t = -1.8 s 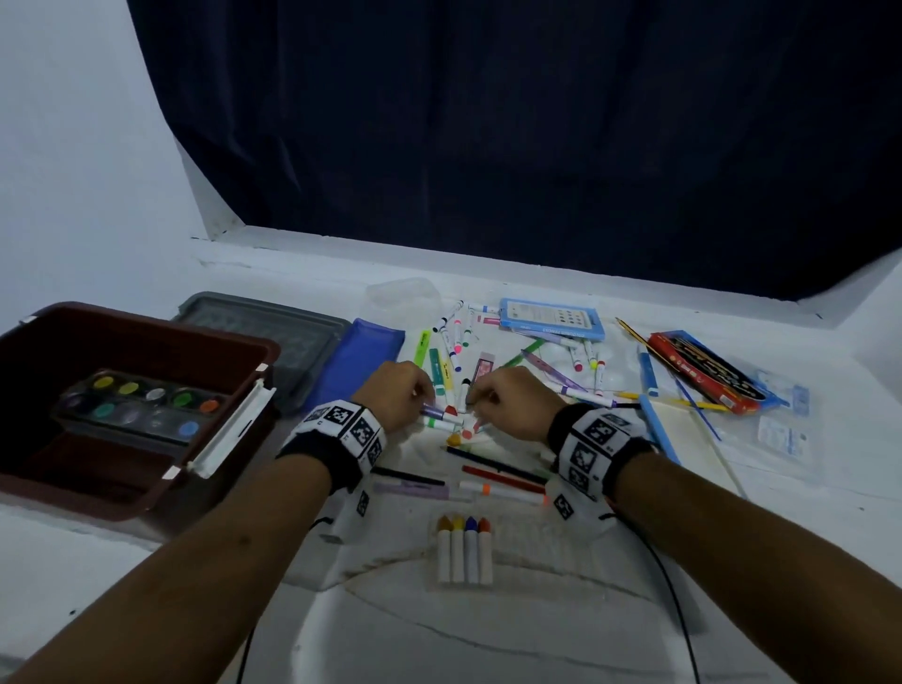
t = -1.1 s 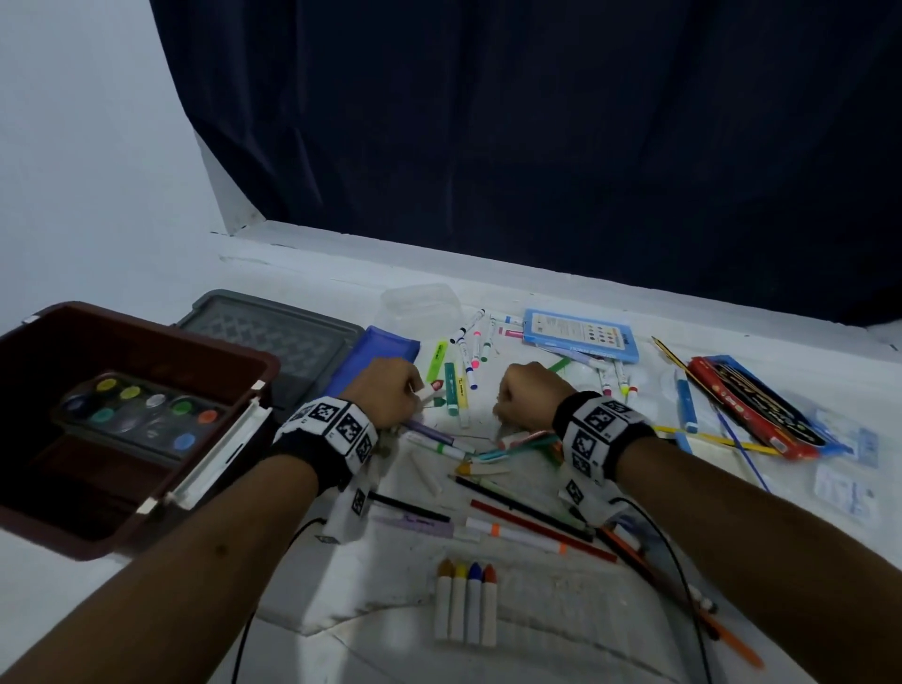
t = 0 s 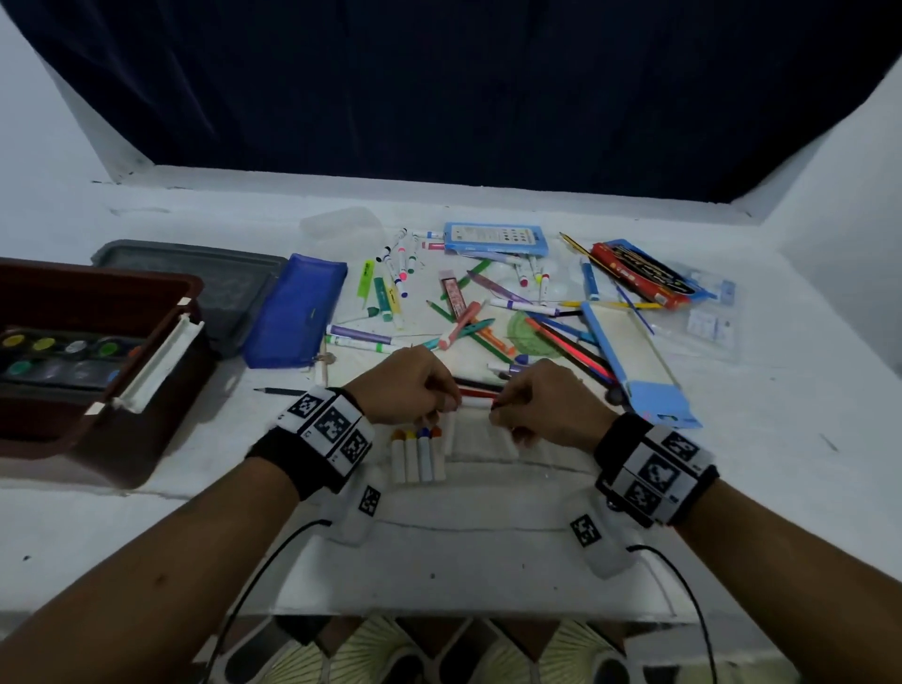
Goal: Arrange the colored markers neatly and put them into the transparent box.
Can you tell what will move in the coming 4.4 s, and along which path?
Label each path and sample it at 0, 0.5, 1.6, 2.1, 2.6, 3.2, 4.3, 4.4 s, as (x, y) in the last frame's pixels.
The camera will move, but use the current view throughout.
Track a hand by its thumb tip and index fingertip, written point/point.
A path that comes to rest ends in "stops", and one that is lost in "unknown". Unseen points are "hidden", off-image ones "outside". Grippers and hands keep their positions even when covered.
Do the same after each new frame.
white crayon with red tip: (450, 427) (453, 452) (452, 466) (452, 463) (452, 464) (453, 463) stops
white crayon with black tip: (505, 433) (486, 454) (486, 456) (487, 455) (487, 456) (487, 456) (465, 453) (465, 453)
left hand: (450, 399)/(457, 404) (448, 424)/(457, 418) (467, 460)/(463, 440) (456, 448)/(458, 433) (461, 453)/(455, 436) (454, 451)/(448, 442) (438, 459)/(423, 410) (424, 486)/(411, 414)
right hand: (492, 413)/(499, 419) (475, 434)/(481, 443) (478, 435)/(488, 448) (478, 436)/(489, 448) (476, 437)/(485, 446) (475, 436)/(484, 445) (467, 457)/(460, 433) (465, 462)/(457, 433)

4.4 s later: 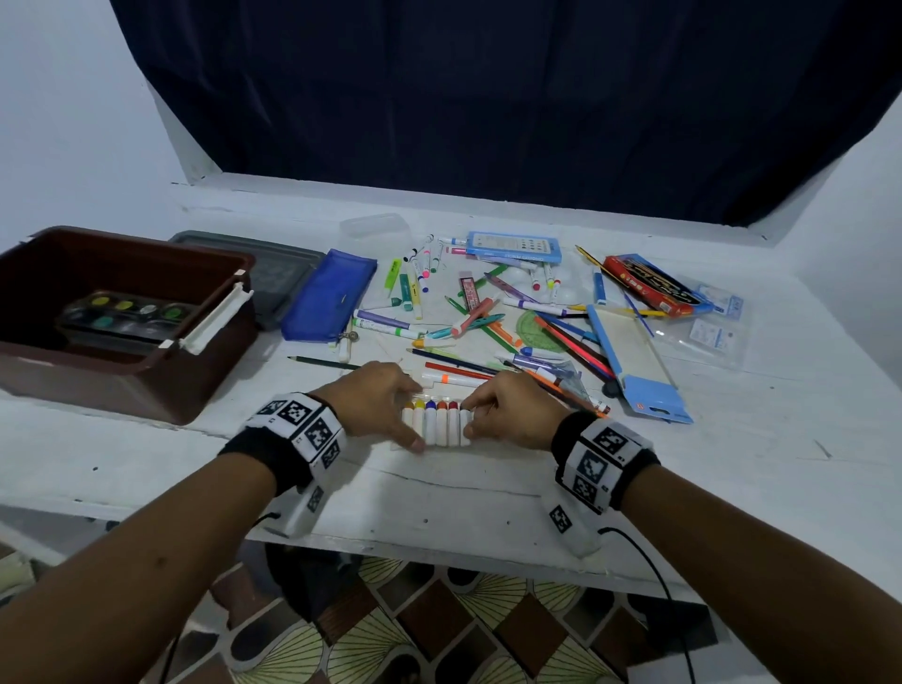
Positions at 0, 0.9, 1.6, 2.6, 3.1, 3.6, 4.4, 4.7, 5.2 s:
long light blue pencil package: (636, 360) (636, 360) (636, 360) (636, 360) (632, 365) (627, 371) (680, 389) (653, 329) (653, 329)
left hand: (425, 446)/(420, 388) (424, 451)/(417, 390) (425, 451)/(419, 388) (384, 294)/(383, 295) (405, 296)/(402, 290) (504, 292)/(524, 278) (484, 290)/(498, 301) (467, 287)/(474, 286) (483, 273)/(486, 278)
right hand: (464, 429)/(459, 406) (462, 432)/(458, 407) (454, 432)/(452, 415) (442, 305)/(447, 312) (498, 301)/(500, 299) (598, 326)/(599, 303) (573, 325)/(568, 319) (571, 300)/(563, 293) (582, 291)/(581, 298)

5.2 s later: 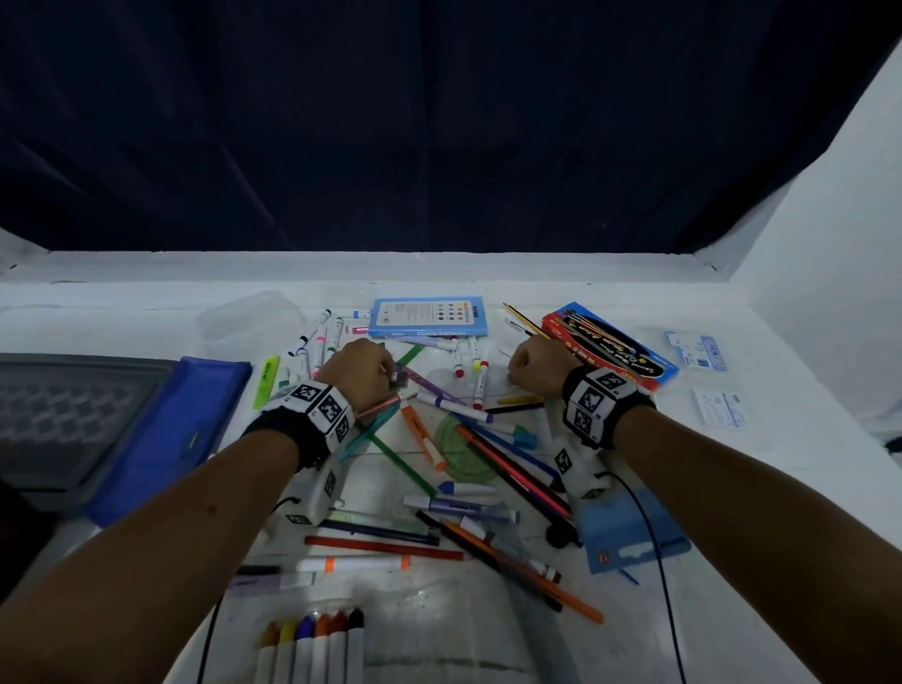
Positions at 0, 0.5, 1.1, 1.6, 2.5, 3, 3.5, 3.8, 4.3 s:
small blue marker box with color chart: (427, 316) (433, 314) (437, 306) (371, 307) (355, 351) stops
red and black pencil box: (607, 346) (607, 346) (600, 321) (609, 345) stops
white crayon with green tip: hidden hidden (403, 283) hidden hidden hidden hidden hidden (353, 471)
white crayon with blue tip: hidden hidden hidden hidden hidden hidden hidden (512, 447) (452, 469)
green translucent protractor: (464, 450) (464, 450) (464, 450) (464, 450) (475, 423) (480, 409) stops
left hand: (387, 372)/(393, 373) (413, 335)/(407, 335) (406, 319)/(401, 308) (325, 316)/(318, 315) (325, 376)/(309, 375) (349, 383)/(374, 382) (427, 530)/(426, 479) (399, 495)/(400, 462) (354, 491)/(366, 465)
right hand: (515, 374)/(516, 379) (515, 376)/(513, 361) (569, 345)/(565, 345) (503, 353)/(501, 355) (424, 443)/(411, 397) (478, 396)/(476, 366) (499, 534)/(499, 507) (519, 479)/(523, 465) (469, 473)/(466, 475)

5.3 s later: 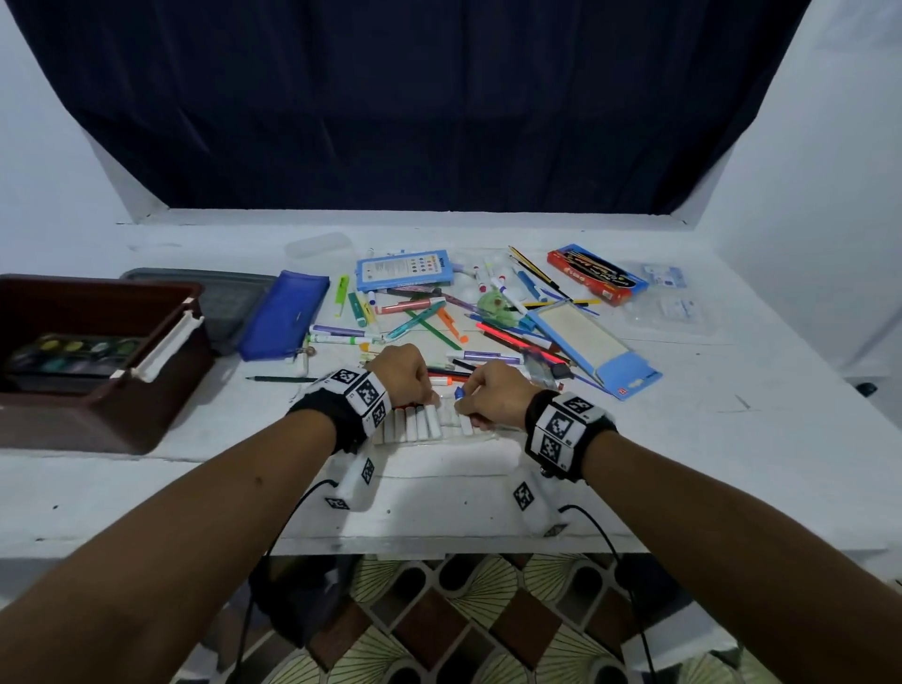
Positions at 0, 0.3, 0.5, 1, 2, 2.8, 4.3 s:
white crayon with blue tip: (464, 415) (465, 415) (466, 416) (466, 416) (458, 421) (449, 423) (446, 420)
left hand: (444, 401)/(426, 401) (446, 408)/(428, 401) (443, 408)/(430, 407) (437, 396)/(432, 400) (444, 427)/(423, 415) (421, 444)/(410, 402) (419, 452)/(404, 416)
right hand: (459, 407)/(467, 414) (459, 408)/(468, 415) (459, 408)/(469, 418) (459, 408)/(468, 414) (448, 416)/(459, 416) (436, 414)/(449, 414) (438, 427)/(448, 417)

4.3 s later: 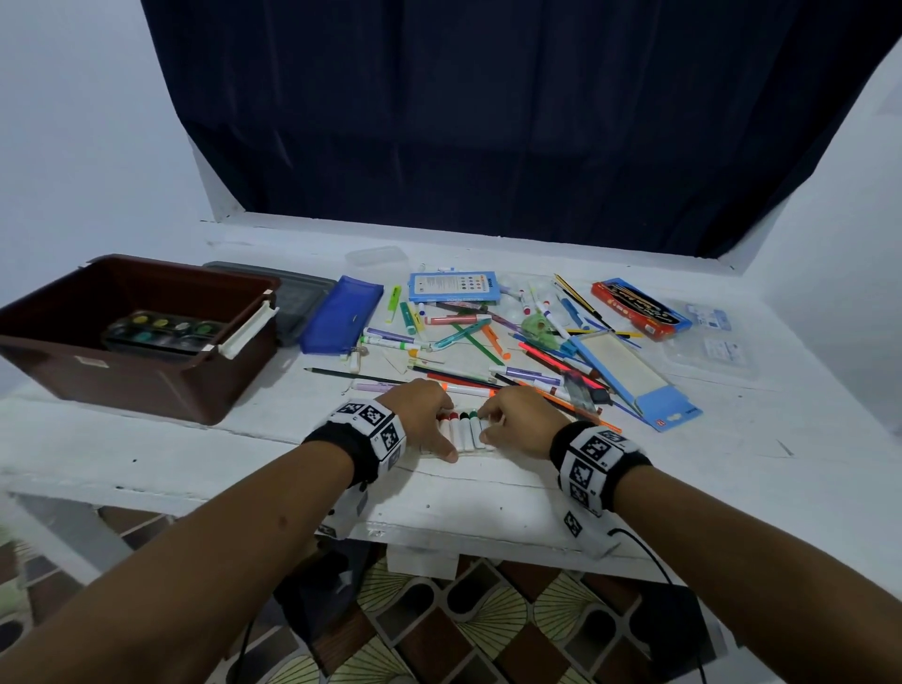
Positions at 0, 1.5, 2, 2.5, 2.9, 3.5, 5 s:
blue pencil pouch: (342, 315) (342, 315) (342, 315) (379, 317) (445, 282) (437, 293) (437, 293)
long light blue pencil package: (633, 377) (633, 377) (633, 377) (633, 377) (635, 383) (639, 394) (670, 383)
white crayon with pale tip: hidden hidden (346, 323) (330, 321) (360, 310) hidden (509, 329)
left hand: (460, 455)/(446, 420) (382, 323)/(366, 333) (350, 322)/(333, 333) (322, 326)/(321, 334) (349, 312)/(345, 315) (515, 296)/(507, 298) (510, 336)/(514, 323)
right hand: (479, 434)/(488, 426) (529, 356)/(525, 350) (422, 333)/(409, 320) (392, 314)/(394, 304) (452, 276)/(461, 266) (623, 363)/(628, 340) (592, 340)/(588, 345)

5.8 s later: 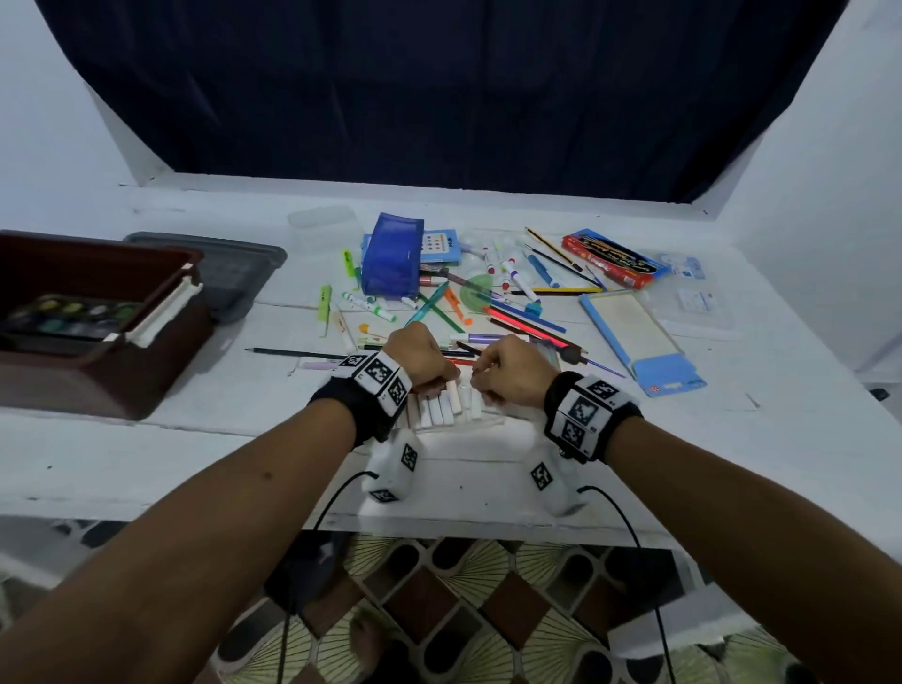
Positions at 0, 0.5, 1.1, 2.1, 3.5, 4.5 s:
left hand: (458, 374)/(441, 384) (472, 393)/(451, 382) (468, 390)/(452, 391) (447, 442)/(434, 384) stops
right hand: (474, 381)/(479, 387) (475, 381)/(480, 387) (472, 382)/(477, 381) (477, 393)/(474, 402) (457, 396)/(456, 391) (453, 402)/(451, 397)

